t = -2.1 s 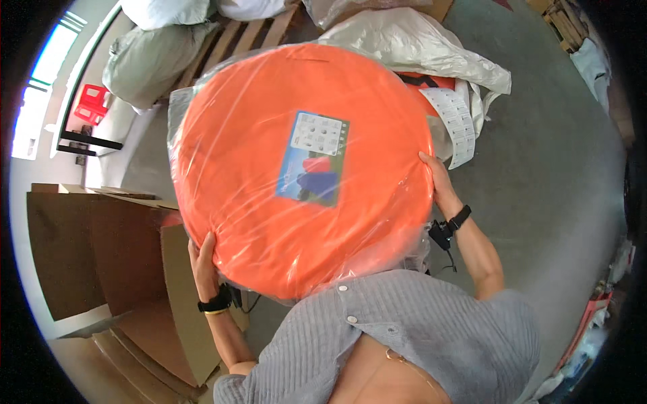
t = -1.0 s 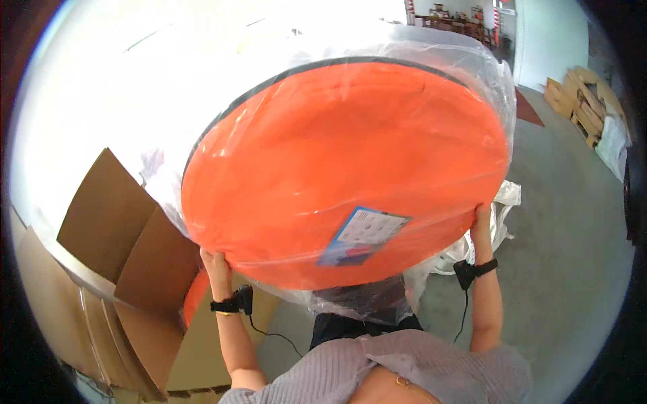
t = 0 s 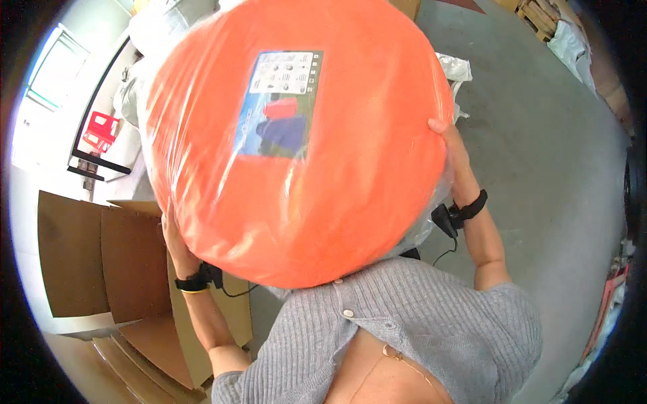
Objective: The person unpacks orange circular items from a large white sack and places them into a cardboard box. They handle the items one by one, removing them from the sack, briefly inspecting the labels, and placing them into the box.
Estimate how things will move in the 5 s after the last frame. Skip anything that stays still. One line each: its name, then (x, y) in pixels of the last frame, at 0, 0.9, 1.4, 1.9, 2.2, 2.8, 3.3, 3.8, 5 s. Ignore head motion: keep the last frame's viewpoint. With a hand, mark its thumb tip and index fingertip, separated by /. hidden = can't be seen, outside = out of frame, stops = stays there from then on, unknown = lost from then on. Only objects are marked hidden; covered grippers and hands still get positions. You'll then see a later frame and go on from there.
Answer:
orange round item in clear plastic bag: (298, 136) (332, 41) (312, 59) (333, 130) (337, 167) (338, 162) (348, 164) (342, 164) (345, 158)
left hand: (170, 200)/(185, 185) (200, 62)/(217, 55) (137, 52)/(145, 43) (160, 178)/(165, 158) (239, 240)/(240, 220) (286, 245)/(277, 234) (251, 189)/(249, 188) (261, 213)/(264, 212) (284, 221)/(289, 215)
right hand: (434, 119)/(419, 110) (415, 52)/(409, 39) outside/(506, 1) (520, 95)/(511, 70) (484, 146)/(479, 142) (386, 228)/(377, 220) (321, 149)/(322, 143) (265, 207)/(262, 201) (273, 215)/(282, 207)

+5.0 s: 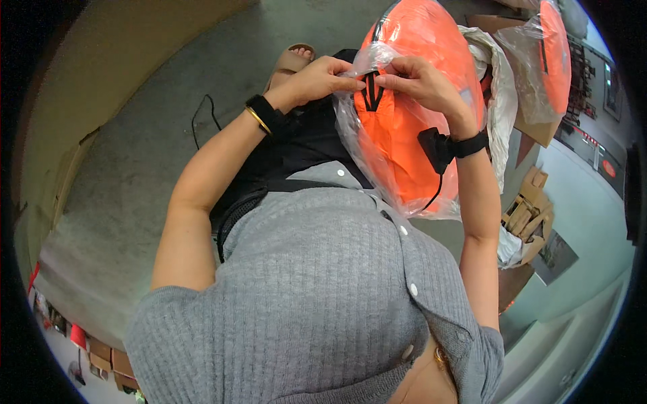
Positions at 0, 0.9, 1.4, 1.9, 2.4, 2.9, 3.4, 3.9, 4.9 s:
orange round item in clear plastic bag: (420, 106) (403, 104) stops
white sheet of sticker labels: (475, 164) (475, 164) (470, 186) (492, 202) (494, 201) (498, 200) (437, 167) (452, 176) (436, 149)
small white warning sticker: hidden hidden hidden hidden hidden hidden (479, 71) (474, 64) (463, 65)
left hand: (363, 88)/(364, 83) (269, 112)/(278, 101) (447, 171)/(457, 166) (485, 199)/(509, 212) (495, 188)/(506, 198) (481, 175)/(496, 178) (445, 119)/(443, 110) (447, 135)/(432, 121) (438, 103)/(428, 93)
right hand: (379, 80)/(387, 83) (412, 237)/(406, 234) (469, 196)/(466, 192) (517, 206)/(515, 178) (489, 218)/(507, 213) (506, 213)/(516, 213) (485, 79)/(480, 76) (478, 72)/(473, 67) (469, 69)/(465, 70)

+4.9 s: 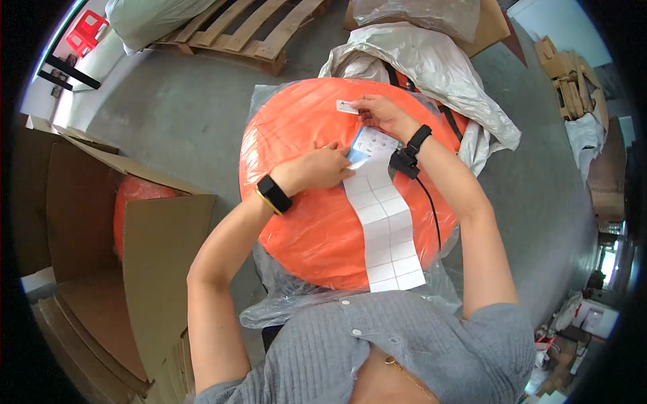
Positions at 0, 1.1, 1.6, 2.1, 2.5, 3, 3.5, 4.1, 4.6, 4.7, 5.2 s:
orange round item in clear plastic bag: (349, 184) (349, 184) (336, 179) (333, 171) (311, 150) (348, 95) (321, 132) (209, 231) (102, 270) (98, 264) (169, 249)
white sheet of sticker labels: (382, 210) (499, 205) (485, 171) (453, 142) (393, 130) stops
small white warning sticker: (347, 106) (371, 124) (324, 112) (355, 113) (337, 111) (351, 130) (338, 115) hidden hidden hidden hidden
left hand: (349, 174)/(342, 169) (355, 221)/(376, 181) (238, 163)/(239, 158) (243, 212)/(220, 174) (267, 245)/(237, 219) (244, 244)/(237, 217) (281, 234)/(265, 206) (137, 388)/(92, 355) unknown
right hand: (355, 101)/(355, 105) (456, 187)/(443, 158) (473, 176)/(469, 169) (444, 129)/(450, 131) (421, 140)/(404, 137) (470, 136)/(460, 122) (427, 168)/(418, 155) (386, 143)/(372, 137) (386, 128)/(373, 126) (400, 130)/(389, 127) (414, 134)/(405, 130)

